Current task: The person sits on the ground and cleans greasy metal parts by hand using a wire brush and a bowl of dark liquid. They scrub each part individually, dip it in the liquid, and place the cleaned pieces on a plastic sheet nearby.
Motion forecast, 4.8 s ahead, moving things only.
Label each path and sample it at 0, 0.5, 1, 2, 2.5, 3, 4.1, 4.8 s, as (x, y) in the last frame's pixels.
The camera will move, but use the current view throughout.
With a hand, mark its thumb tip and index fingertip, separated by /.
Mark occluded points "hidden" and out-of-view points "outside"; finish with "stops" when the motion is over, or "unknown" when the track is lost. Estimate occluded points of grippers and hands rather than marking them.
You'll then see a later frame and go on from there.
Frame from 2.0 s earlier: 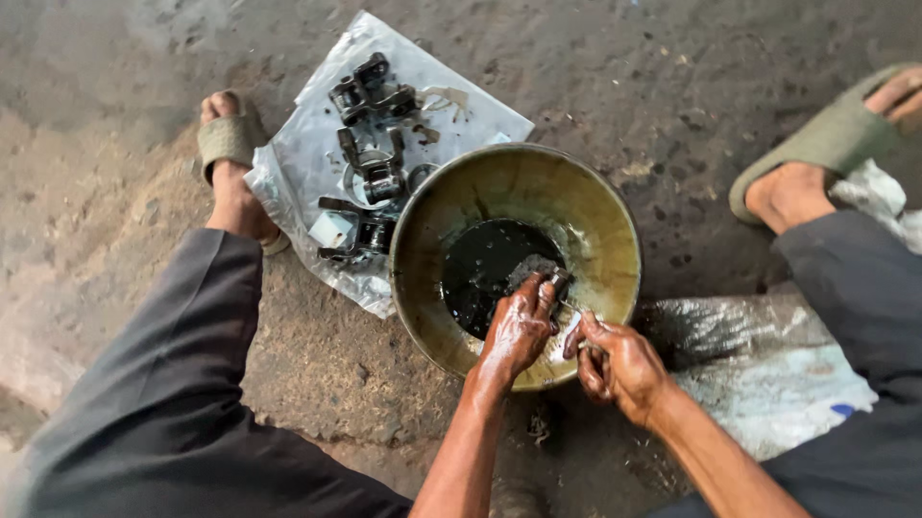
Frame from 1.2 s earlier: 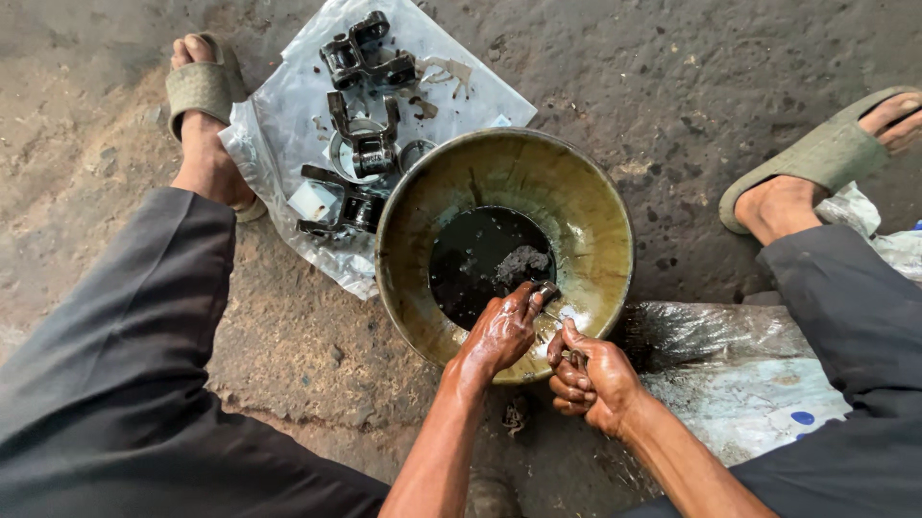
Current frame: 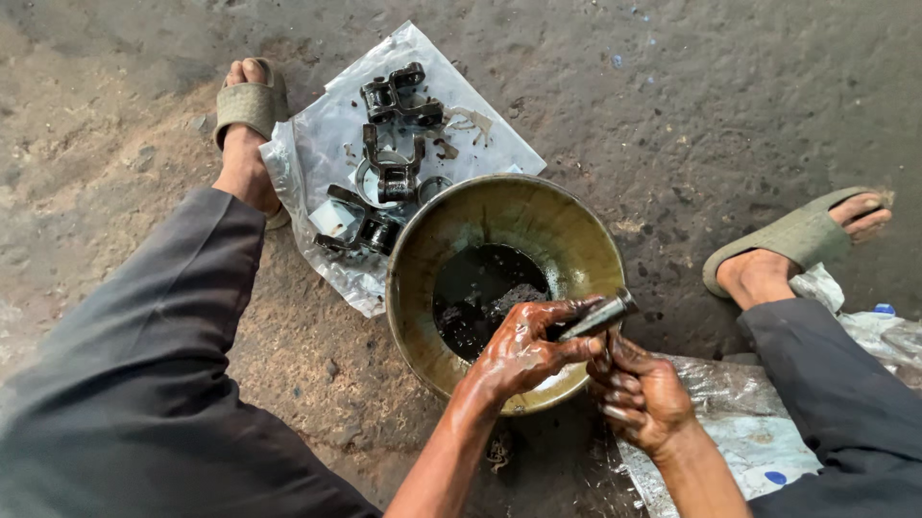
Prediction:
large hex-head bolt: (588, 322) (586, 309) (593, 312) (593, 327) (595, 321) (602, 336) (584, 331) (574, 317)
thin twisted wire tool: (609, 342) (617, 333) (626, 322) (627, 334) (612, 336) (609, 349) (703, 358) (632, 406)
left hand: (609, 346)/(605, 294) (602, 320)/(607, 317) (599, 316)/(603, 330) (597, 323)/(593, 343) (604, 334)/(600, 315) (611, 341)/(601, 315) (570, 299)/(586, 355) (551, 272)/(595, 308)
right hand: (612, 344)/(601, 349) (636, 325)/(627, 344) (636, 336)/(629, 339) (643, 335)/(633, 358) (624, 351)/(620, 364) (615, 364)/(618, 380) (722, 378)/(708, 391) (656, 419)/(642, 445)

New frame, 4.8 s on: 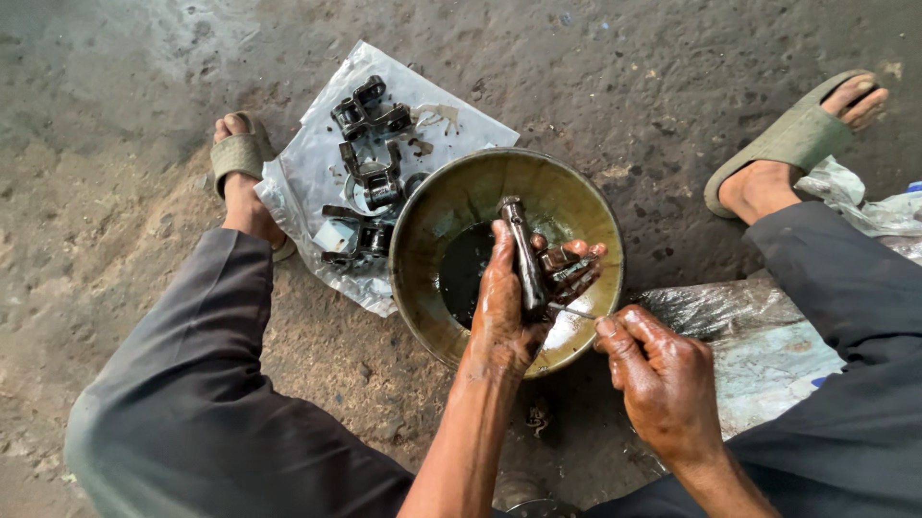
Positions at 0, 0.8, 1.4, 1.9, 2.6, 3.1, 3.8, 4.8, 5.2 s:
large hex-head bolt: (524, 258) (529, 251) (552, 260) (551, 236) (558, 231) (558, 233) (559, 222) (546, 227) (540, 230)
thin twisted wire tool: (585, 317) (583, 307) (566, 333) (663, 268) (637, 254) (599, 226) (619, 232) stops
left hand: (494, 224)/(540, 244) (517, 211)/(546, 239) (540, 225)/(571, 256) (574, 242)/(569, 241) (571, 252)/(533, 238) (582, 250)/(533, 241) (550, 214)/(547, 226) (556, 234)/(542, 220) (556, 238)/(526, 236)
right hand: (605, 320)/(604, 349) (604, 314)/(613, 336) (576, 338)/(583, 338) (690, 280)/(682, 314) (660, 263)/(653, 295) (621, 231)/(613, 263) (648, 238)/(637, 265) stops

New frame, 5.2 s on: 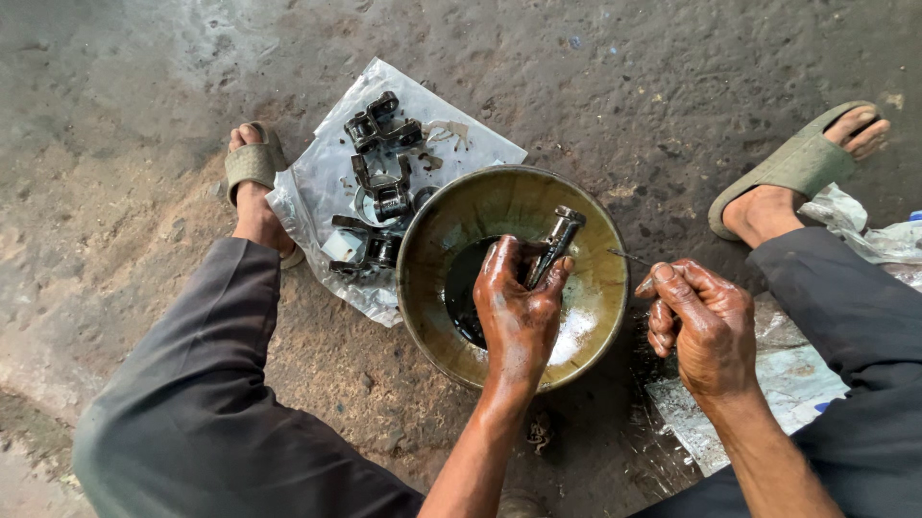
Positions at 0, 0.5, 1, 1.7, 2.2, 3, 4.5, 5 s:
large hex-head bolt: (553, 250) (559, 272) (567, 303) (574, 316) (582, 351) (587, 318) (596, 360) (605, 339)
thin twisted wire tool: (634, 259) (633, 260) (630, 292) (621, 313) (631, 348) (647, 314) (658, 364) (652, 323)
left hand: (569, 259)/(540, 255) (587, 279)/(567, 257) (595, 323)/(581, 297) (544, 332)/(559, 302) (563, 370)/(578, 339) (561, 299)/(567, 284) (600, 380)/(598, 370) (615, 357)/(612, 338)
right hand: (661, 269)/(646, 294) (670, 264)/(665, 264) (664, 308)/(663, 285) (620, 307)/(642, 342) (650, 363)/(652, 343) (667, 312)/(684, 353) (686, 386)/(680, 355) (690, 325)/(656, 298)

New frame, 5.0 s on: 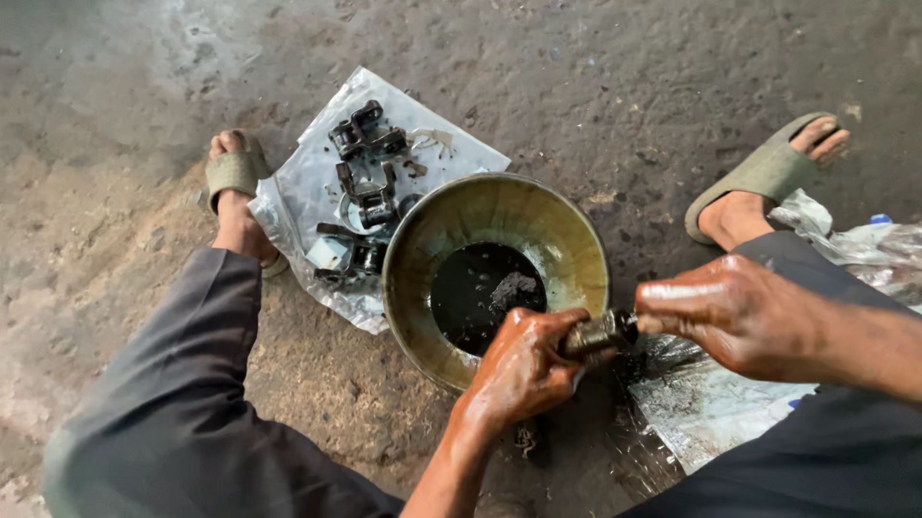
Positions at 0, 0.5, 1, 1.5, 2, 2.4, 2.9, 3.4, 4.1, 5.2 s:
large hex-head bolt: (591, 335) (562, 330) (582, 327) (561, 322) (532, 294) (511, 295) (528, 319) (538, 317) (560, 341) (538, 298)
thin twisted wire tool: (635, 319) (604, 345) (652, 316) (614, 330) (634, 320) (653, 316) (602, 316) (604, 327) (622, 345) (670, 302)
left hand: (601, 353)/(598, 335) (536, 305)/(541, 294) (560, 380)/(550, 338) (508, 310)/(518, 289) (505, 270)/(510, 238) (509, 307)/(511, 270) (536, 339)/(541, 308) (522, 328)/(532, 308) (518, 366)/(546, 336) (548, 331)/(534, 321)
right hand: (672, 320)/(639, 294) (618, 344)/(618, 369) (676, 328)/(682, 361) (632, 331)/(634, 364) (690, 336)/(687, 365) (717, 325)/(700, 371) (669, 336)/(654, 348) (657, 381)/(644, 328) (669, 391)/(639, 338) (731, 324)/(709, 339)

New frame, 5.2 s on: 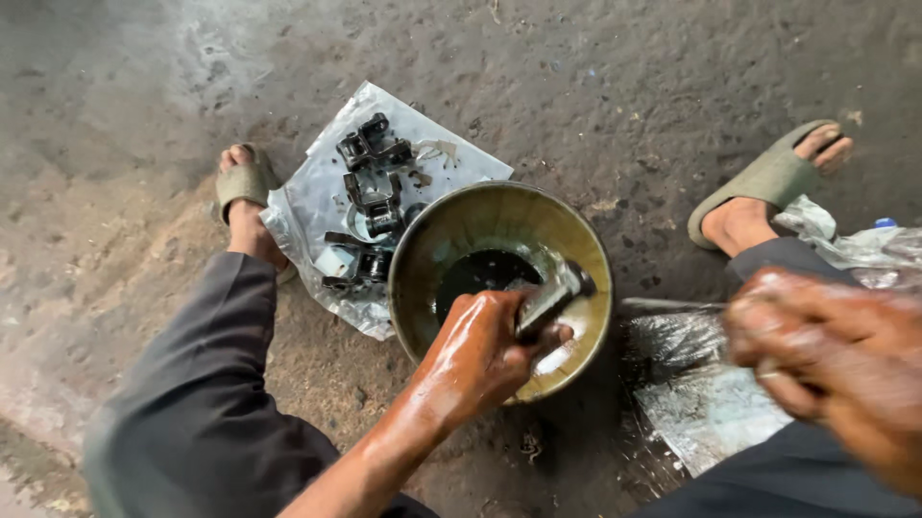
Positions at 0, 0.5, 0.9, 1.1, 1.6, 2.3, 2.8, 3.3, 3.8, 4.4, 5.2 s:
large hex-head bolt: (547, 302) (546, 305) (542, 306) (539, 309) (551, 310) (532, 304) (517, 290) (543, 290) (496, 279) (554, 328) (573, 330)
thin twisted wire tool: (677, 305) (624, 307) (625, 308) (615, 307) (612, 309) (574, 314) (570, 277) (611, 277) (649, 276) (609, 323) hidden
left hand: (558, 335)/(543, 325) (574, 316)/(569, 339) (512, 261)/(518, 360) (512, 263)/(516, 363) (524, 265)/(513, 372) (506, 262)/(496, 369) (484, 243)/(529, 330) (514, 257)/(573, 320) (449, 247)/(511, 291) (530, 293)/(518, 357) (554, 319)/(541, 350)
right hand: (738, 326)/(717, 341) (683, 320)/(670, 341) (688, 322)/(675, 350) (682, 319)/(669, 348) (660, 331)/(649, 352) (617, 349)/(606, 306) (588, 331)/(589, 316) (608, 311)/(602, 311) (719, 290)/(700, 323) (653, 330)/(654, 329) (606, 311)/(665, 359)

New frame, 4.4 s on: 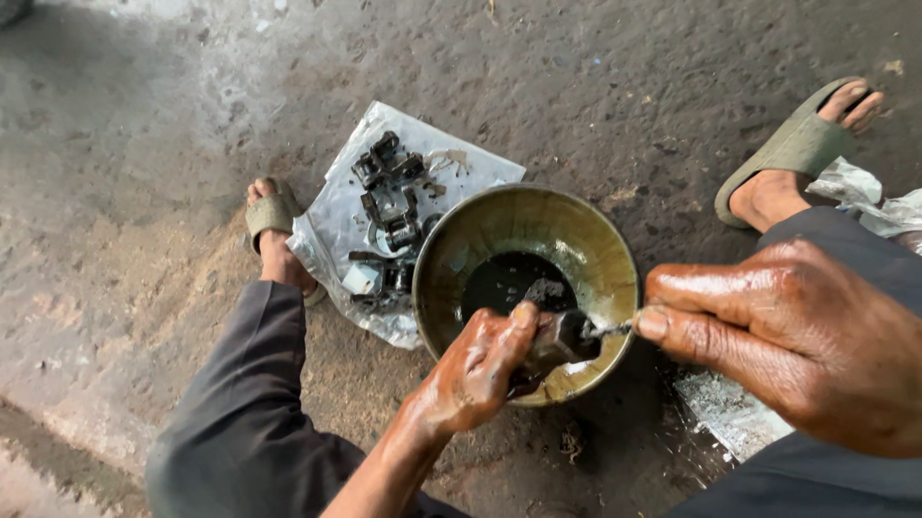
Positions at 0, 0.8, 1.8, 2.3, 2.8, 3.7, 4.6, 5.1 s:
large hex-head bolt: (555, 340) (578, 338) (563, 390) (569, 378) (561, 367) (460, 261) (499, 274) (513, 272)
thin twisted wire tool: (614, 329) hidden (614, 378) (625, 365) (586, 426) (516, 344) hidden hidden
dark steel wool scrubber: (545, 292) (545, 292) (545, 292) (545, 292) (545, 292) (545, 292) (552, 264) (525, 239)
left hand: (524, 307)/(524, 369) (556, 329)/(549, 359) (561, 361)/(566, 377) (562, 347)/(557, 382) (545, 337)/(504, 387) (446, 226)/(474, 255) (476, 248)/(508, 254) (495, 247)/(529, 246)
right hand: (658, 335)/(662, 332) (609, 318)/(673, 364) (650, 392)/(657, 371) (655, 367)/(675, 390) (652, 424)/(630, 413) (531, 354)/(538, 349) (584, 257)/(561, 246) (553, 232)/(540, 226)

